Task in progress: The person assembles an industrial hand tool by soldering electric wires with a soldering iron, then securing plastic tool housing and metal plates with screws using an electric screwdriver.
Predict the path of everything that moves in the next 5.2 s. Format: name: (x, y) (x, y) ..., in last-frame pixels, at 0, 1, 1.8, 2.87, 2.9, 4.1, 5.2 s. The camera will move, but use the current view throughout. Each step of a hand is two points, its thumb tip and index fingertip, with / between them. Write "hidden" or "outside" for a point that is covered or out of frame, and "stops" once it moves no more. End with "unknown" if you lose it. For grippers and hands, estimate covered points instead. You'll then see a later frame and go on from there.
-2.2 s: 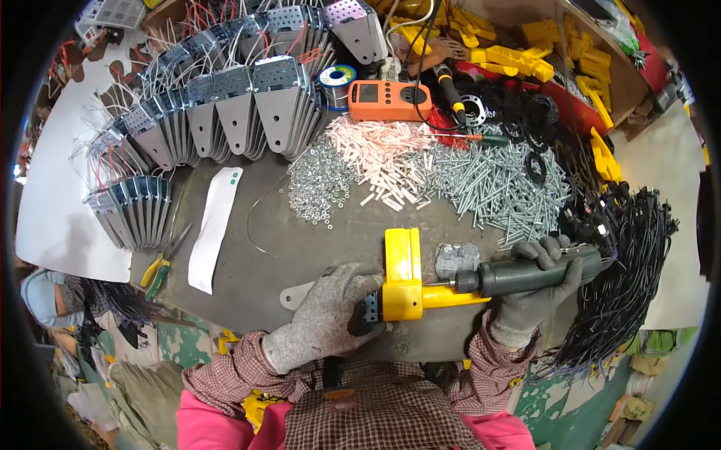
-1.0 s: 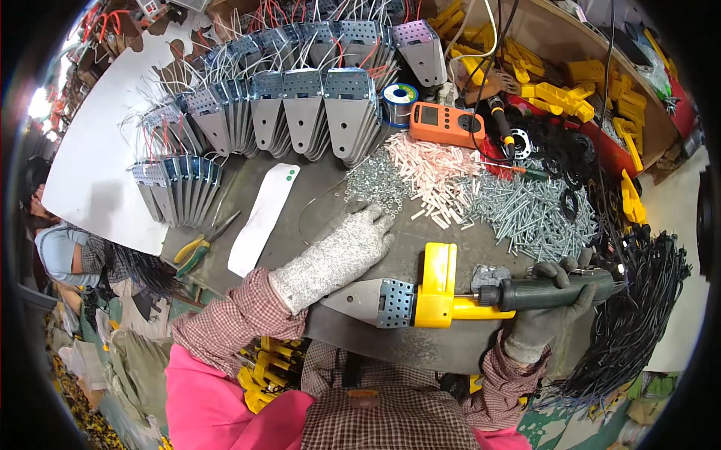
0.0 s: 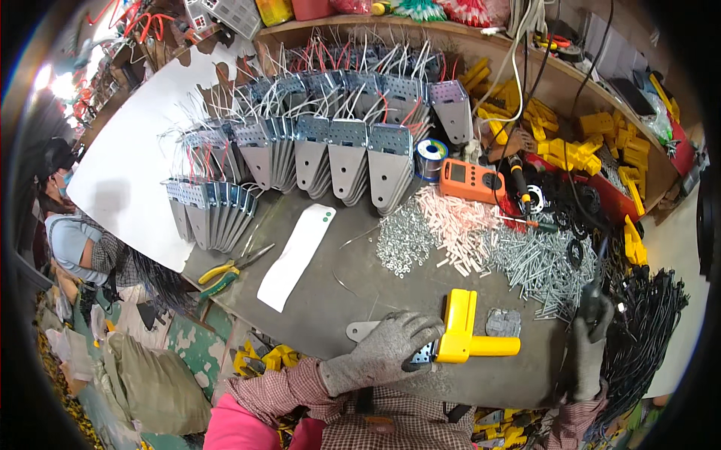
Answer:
dark green electric screwdriver: (591, 299) (585, 330) (585, 330) (576, 338) (571, 339) (566, 336) (562, 339)
yellow plastic tool housing: (460, 337) (465, 336) (459, 337) (483, 338) (482, 338) (481, 337) (479, 331)
triangular metal plate assembly with wires: (383, 335) (400, 342) (393, 341) (420, 339) (419, 338) (416, 335) (401, 333)
left hand: (433, 369)/(443, 326) (427, 376)/(440, 318) (434, 369)/(443, 324) (456, 370)/(465, 326) (456, 371)/(466, 327) (444, 346)/(442, 331) (441, 354)/(458, 333)
right hand: (584, 318)/(605, 293) (481, 360)/(484, 330) (477, 362)/(475, 326) (612, 334)/(610, 314) (606, 335)/(603, 319) (605, 329)/(599, 310) (611, 332)/(603, 316)

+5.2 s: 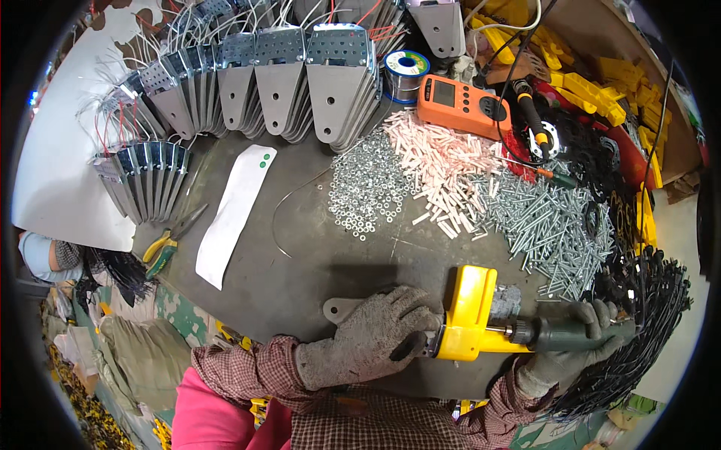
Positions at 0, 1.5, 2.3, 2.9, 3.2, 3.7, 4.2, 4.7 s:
dark green electric screwdriver: (567, 334) (548, 357) (605, 353) (590, 333) stops
yellow plastic tool housing: (467, 326) (463, 326) (467, 326) (457, 349) (473, 341) (473, 341) (453, 344) (429, 348)
triangular metal plate assembly with wires: (366, 318) (390, 317) (404, 328) (411, 337) (411, 337) (411, 337) (403, 333) (381, 341)
black power cord: hidden hidden hidden hidden hidden (680, 314) (689, 308) (567, 310)
left hand: (418, 340)/(440, 318) (408, 354)/(409, 339) (400, 359)/(410, 326) (479, 240)/(481, 227) (462, 230)/(471, 220) (428, 264)/(437, 252) (394, 304)/(406, 297) (370, 317)/(388, 307)
right hand: (620, 336)/(615, 312) (601, 365)/(593, 340) (626, 359)/(623, 318) (482, 352)/(474, 329) (518, 348)/(517, 327) (683, 314)/(687, 311) unknown

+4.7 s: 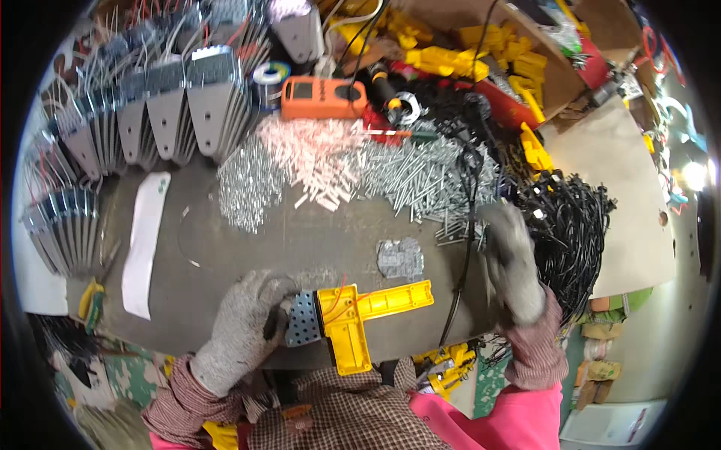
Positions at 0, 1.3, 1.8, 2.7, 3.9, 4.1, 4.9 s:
black power cord: (469, 242) (464, 195) (465, 199) (464, 200) (469, 213) stops
left hand: (281, 306)/(292, 289) (330, 236)/(337, 226) (333, 250)/(333, 226) (329, 253)/(332, 233) (300, 215)/(297, 202) (314, 234)/(319, 224) (323, 247)/(325, 233)
right hand: (479, 245)/(481, 210) (359, 254)/(370, 236) (359, 257)/(363, 244) (358, 256)/(359, 239) (365, 242)/(348, 230) (355, 253)/(346, 250) (360, 247)/(355, 252)

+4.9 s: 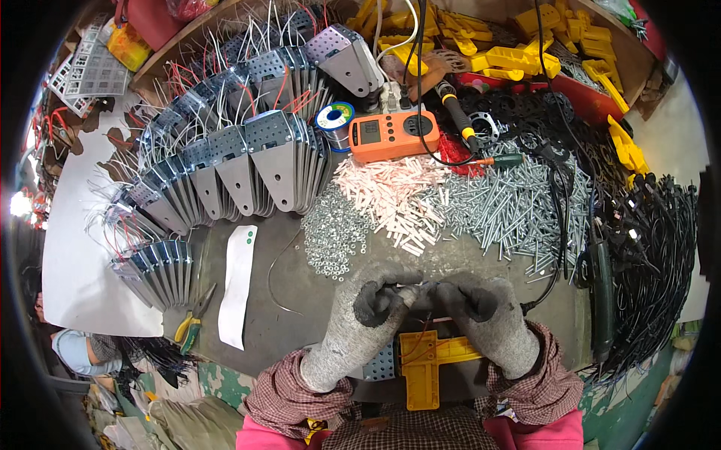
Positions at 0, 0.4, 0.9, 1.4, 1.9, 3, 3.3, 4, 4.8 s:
yellow plastic tool housing: (421, 358) (421, 358) (421, 358) (421, 358) (421, 358) (421, 358) (421, 358) (435, 349) (420, 373)
triangular metal plate assembly with wires: (374, 363) (374, 363) (374, 363) (374, 363) (374, 363) (374, 363) (374, 363) (343, 350) (332, 338)
black power cord: (561, 253) (561, 253) (560, 252) (563, 250) (577, 252) (564, 251) (560, 252) (555, 259) (555, 259)
small red LED with lead: hidden hidden hidden hidden hidden (448, 278) (455, 274) (447, 295) (437, 317)
left hand: (408, 294)/(411, 280) (410, 298)/(415, 281) (438, 322)/(443, 299) (404, 302)/(392, 285) (436, 166)/(447, 152) (405, 312)/(435, 311) (452, 285)/(451, 273) (428, 380)/(428, 354) (430, 334)/(430, 311)
right hand: (447, 292)/(443, 294) (446, 294)/(436, 294) (425, 314)/(411, 297) (442, 307)/(429, 293) (445, 323)/(437, 297) (468, 252)/(454, 258) (462, 274)/(465, 265) (438, 334)/(432, 319) (455, 306)/(447, 310)

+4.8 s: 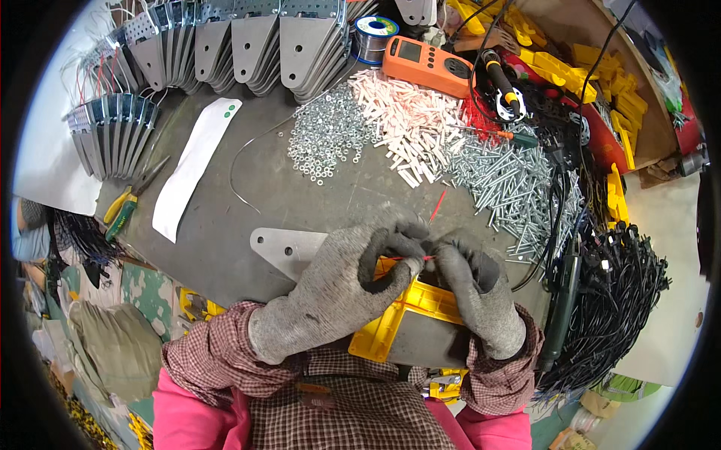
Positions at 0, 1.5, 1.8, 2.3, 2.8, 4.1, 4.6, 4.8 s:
yellow plastic tool housing: (401, 304) (401, 304) (401, 304) (401, 304) (401, 304) (401, 304) (393, 298) (387, 296)
small red LED with lead: (421, 259) (412, 272) (401, 269) (391, 276) hidden (410, 247) (395, 237) (393, 248)
left hand: (412, 274)/(419, 248) (412, 290)/(415, 258) (413, 287)/(432, 236) (411, 289)/(431, 216) (411, 304)/(469, 256) (379, 272)/(416, 223) (335, 302)/(392, 282) (331, 296)/(390, 269)
right hand: (443, 252)/(429, 256) (427, 268)/(427, 261) (426, 273)/(423, 264) (429, 289)/(434, 286) (427, 299)/(439, 271) (429, 255)/(427, 258) (425, 265)/(419, 267) (430, 268)/(419, 269)

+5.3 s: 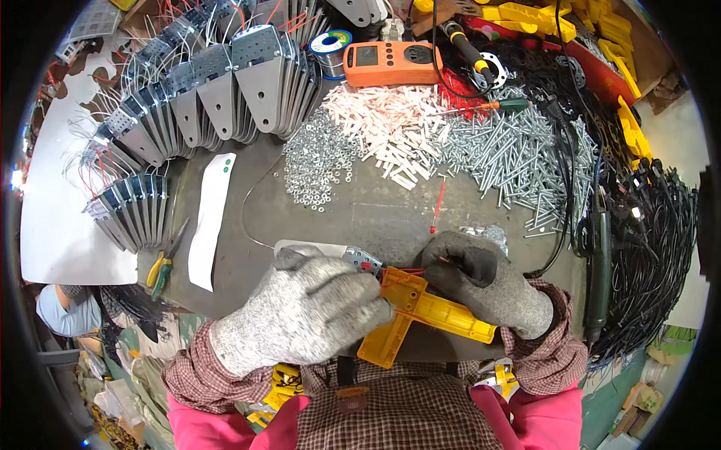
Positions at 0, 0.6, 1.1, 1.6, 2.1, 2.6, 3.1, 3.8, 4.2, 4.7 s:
yellow plastic tool housing: (401, 304) (435, 310) (442, 322) stops
black power cord: (566, 228) (564, 230) (544, 223) (552, 216) (554, 219) (558, 219) (546, 221) (542, 222) (549, 225) (551, 222)
small red LED with lead: (389, 268) (414, 274) (400, 253) (400, 253) (400, 253) (400, 253) (400, 253) (400, 253) hidden hidden
left hand: (353, 326)/(382, 306) (403, 340)/(422, 325) (415, 316)/(430, 293) (421, 311)/(415, 270) (421, 305)/(419, 262) (426, 303)/(426, 285) (420, 295)/(421, 266) (417, 301)/(428, 264) (402, 290)/(408, 262) (409, 289)/(421, 242)
right hand: (430, 274)/(425, 266) (434, 273)/(428, 266) (451, 312)/(447, 293) (445, 280)/(441, 270) (447, 291)/(444, 281) (443, 295)/(442, 284) (438, 295)/(440, 294) (436, 296)/(438, 280) (436, 294)/(422, 260) (428, 295)/(429, 274)

